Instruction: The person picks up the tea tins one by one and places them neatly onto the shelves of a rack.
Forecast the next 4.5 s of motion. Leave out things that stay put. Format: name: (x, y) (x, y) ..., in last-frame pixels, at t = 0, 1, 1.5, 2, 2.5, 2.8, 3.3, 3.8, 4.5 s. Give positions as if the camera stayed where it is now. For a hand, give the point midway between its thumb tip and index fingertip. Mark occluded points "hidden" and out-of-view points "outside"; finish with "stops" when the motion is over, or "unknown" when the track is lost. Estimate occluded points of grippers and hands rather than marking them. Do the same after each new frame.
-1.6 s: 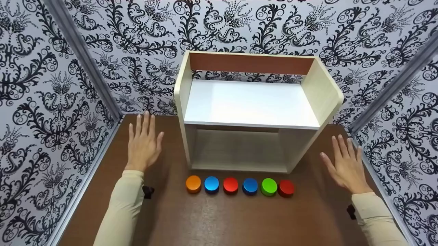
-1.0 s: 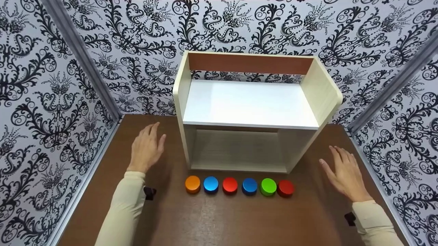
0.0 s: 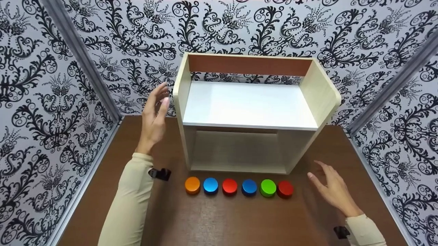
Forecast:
red tea tin: (285, 189) (285, 189) (285, 189) (285, 189) (285, 189) (285, 189) (285, 189) (285, 189) (291, 180)
left hand: (168, 94) (179, 86) stops
right hand: (314, 171) (299, 181) (292, 187) (289, 193) (286, 193) (284, 193) (283, 192) (283, 191) (288, 184)

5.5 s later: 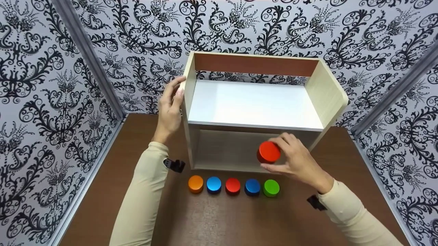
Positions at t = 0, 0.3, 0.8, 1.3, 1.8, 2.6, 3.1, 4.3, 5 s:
red tea tin: (268, 153) (259, 139) (242, 116) (224, 101) (216, 103) stops
right hand: (267, 157) (257, 145) (240, 122) (222, 108) (216, 109) (213, 110) (214, 109) (247, 130) (263, 164)

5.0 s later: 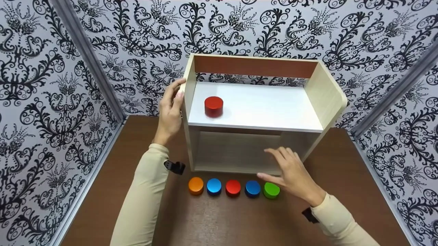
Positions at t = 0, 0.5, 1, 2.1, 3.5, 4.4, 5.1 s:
green tea tin: (271, 190) (271, 190) (271, 190) (271, 190) (275, 181) (269, 143) (260, 113)
right hand: (263, 165) (270, 180) (274, 190) (272, 192) (274, 185) (267, 149) (259, 118)

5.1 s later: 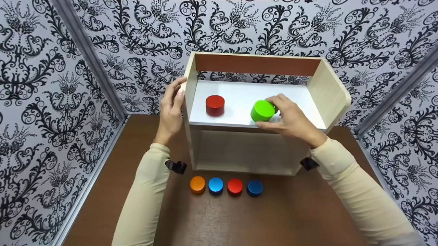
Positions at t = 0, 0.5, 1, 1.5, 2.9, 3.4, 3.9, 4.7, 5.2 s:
right hand: (261, 117) (259, 112) (258, 114) (257, 113) (277, 124) (276, 147) (268, 166) (261, 190) (261, 192)

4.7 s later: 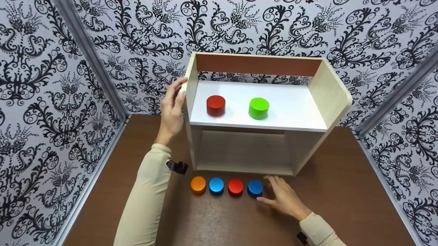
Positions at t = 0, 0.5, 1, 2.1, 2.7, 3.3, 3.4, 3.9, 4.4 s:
blue tea tin: (255, 188) (255, 188) (255, 188) (257, 189) (265, 182) (281, 166) (284, 161) (295, 136) (297, 114)
right hand: (262, 190) (261, 193) (257, 190) (256, 190) (263, 184) (277, 168) (280, 164) (292, 140) (294, 118)

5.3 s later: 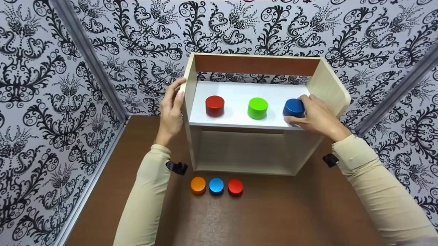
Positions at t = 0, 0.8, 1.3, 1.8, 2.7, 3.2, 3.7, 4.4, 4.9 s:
right hand: (293, 114) (292, 112) (295, 109) (298, 121) (274, 156) (255, 182) (249, 194) (245, 193) (237, 189)

